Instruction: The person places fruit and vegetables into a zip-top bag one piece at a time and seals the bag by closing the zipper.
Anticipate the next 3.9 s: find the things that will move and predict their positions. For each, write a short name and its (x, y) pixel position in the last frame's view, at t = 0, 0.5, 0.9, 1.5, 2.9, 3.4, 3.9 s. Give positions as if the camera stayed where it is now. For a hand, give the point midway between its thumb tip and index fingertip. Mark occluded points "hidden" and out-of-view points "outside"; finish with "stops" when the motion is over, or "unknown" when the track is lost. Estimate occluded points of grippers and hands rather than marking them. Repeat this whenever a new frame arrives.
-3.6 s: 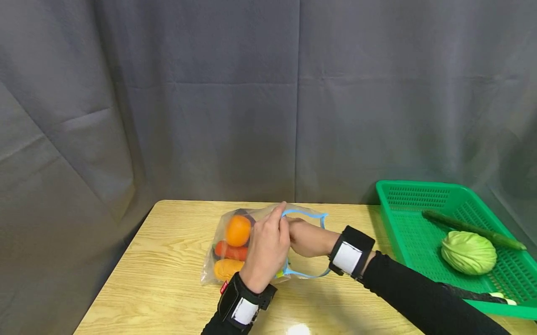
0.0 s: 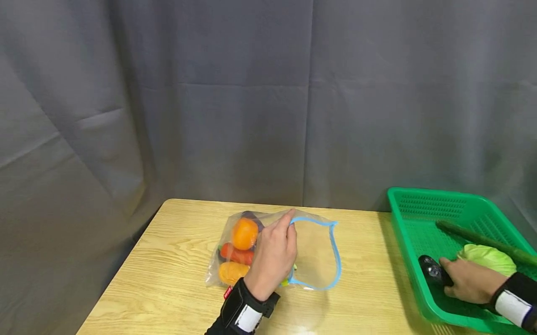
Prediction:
dark purple eggplant: hidden (465, 273) (452, 261) (395, 258) hidden hidden (274, 227)

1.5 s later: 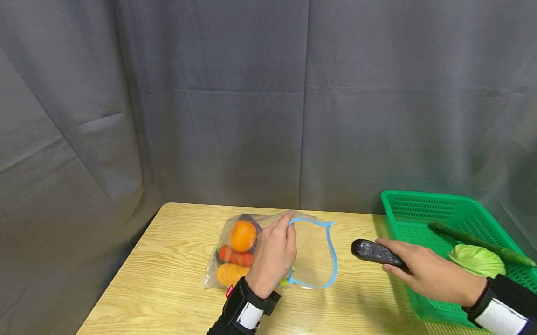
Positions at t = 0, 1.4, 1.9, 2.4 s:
dark purple eggplant: (388, 257) hidden hidden (272, 229)

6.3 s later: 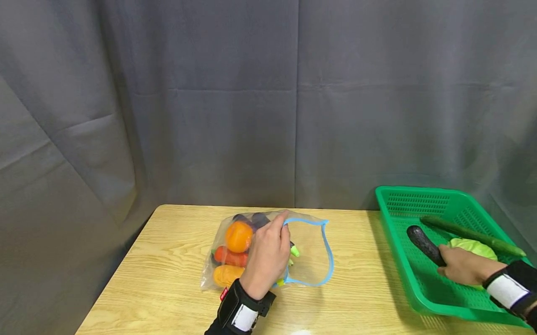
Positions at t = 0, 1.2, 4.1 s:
dark purple eggplant: (438, 256) (383, 260) (246, 264)
right hand: (427, 259) (378, 263) (279, 257)

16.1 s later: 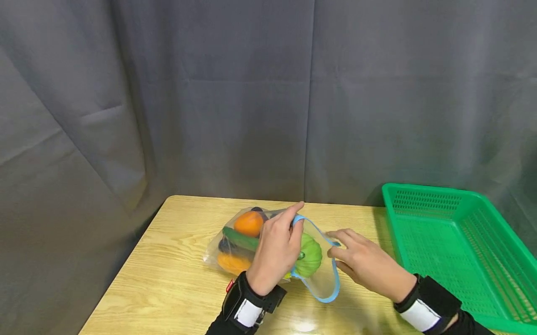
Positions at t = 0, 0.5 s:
clear zip-top bag with blue zipper: (274, 249) (299, 261)
left hand: (302, 207) (289, 228)

